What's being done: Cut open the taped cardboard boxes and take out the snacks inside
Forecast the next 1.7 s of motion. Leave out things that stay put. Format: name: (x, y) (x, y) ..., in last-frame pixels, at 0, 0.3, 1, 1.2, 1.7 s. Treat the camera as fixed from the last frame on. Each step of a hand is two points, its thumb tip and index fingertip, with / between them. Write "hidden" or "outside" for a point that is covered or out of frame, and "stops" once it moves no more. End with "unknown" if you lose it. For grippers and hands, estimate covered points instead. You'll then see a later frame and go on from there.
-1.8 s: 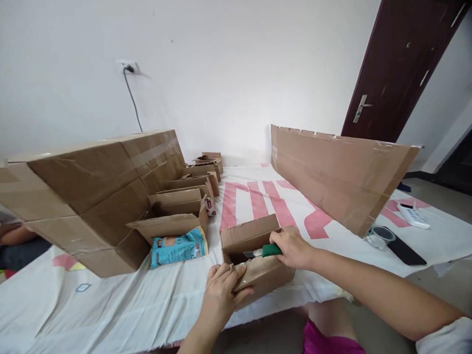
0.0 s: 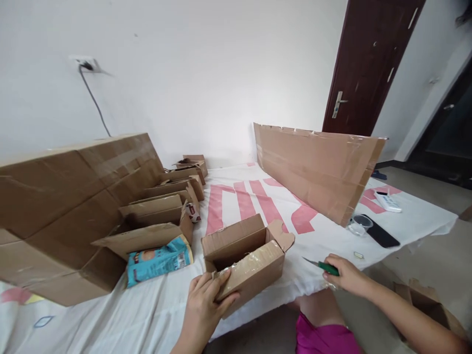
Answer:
green utility knife: (324, 266) (311, 251) (303, 257) (303, 257) hidden
cardboard box with torn flaps: (245, 262) (245, 260) (248, 270) stops
left hand: (237, 293)/(229, 272) (236, 292)/(229, 271) (227, 299)/(232, 303) (229, 300)/(231, 302) (235, 309)/(233, 293)
right hand: (327, 274)/(329, 276) (318, 259)/(314, 251) (306, 232)/(305, 225) (290, 232)/(287, 227) (261, 261)/(249, 250)

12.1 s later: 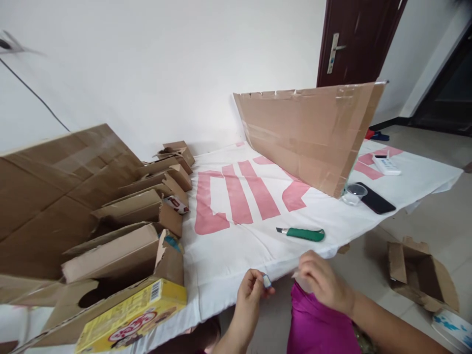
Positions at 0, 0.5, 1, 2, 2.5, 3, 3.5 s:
small blue-bordered sticker: (266, 281) (249, 269) (248, 272) (269, 287) (272, 289) stops
left hand: (263, 273)/(263, 282) (246, 264)/(244, 271) (248, 267)/(243, 273) (270, 284)/(268, 292) (271, 288)/(269, 294) (271, 290)/(267, 297) (269, 302)/(272, 300)

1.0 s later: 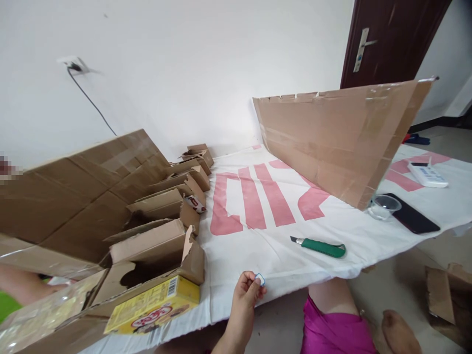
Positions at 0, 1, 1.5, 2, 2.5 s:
small blue-bordered sticker: (260, 280) (281, 301) (284, 304) (284, 306) (285, 308)
left hand: (260, 276)/(255, 281) (282, 298)/(279, 307) (283, 303)/(281, 309) (283, 305)/(279, 312) (280, 318)/(284, 317)
right hand: (394, 305)/(393, 309) (289, 304)/(286, 311) (292, 304)/(290, 313) (292, 308)/(289, 318) (290, 310)/(288, 317)

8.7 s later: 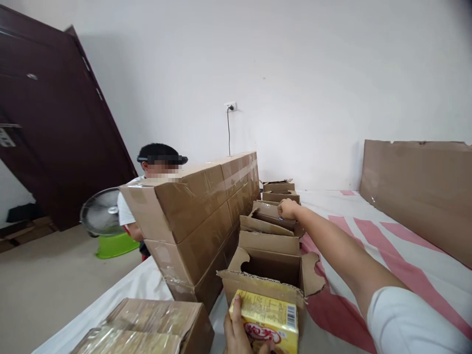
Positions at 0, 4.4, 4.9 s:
tape-covered cardboard box: (147, 331) outside outside

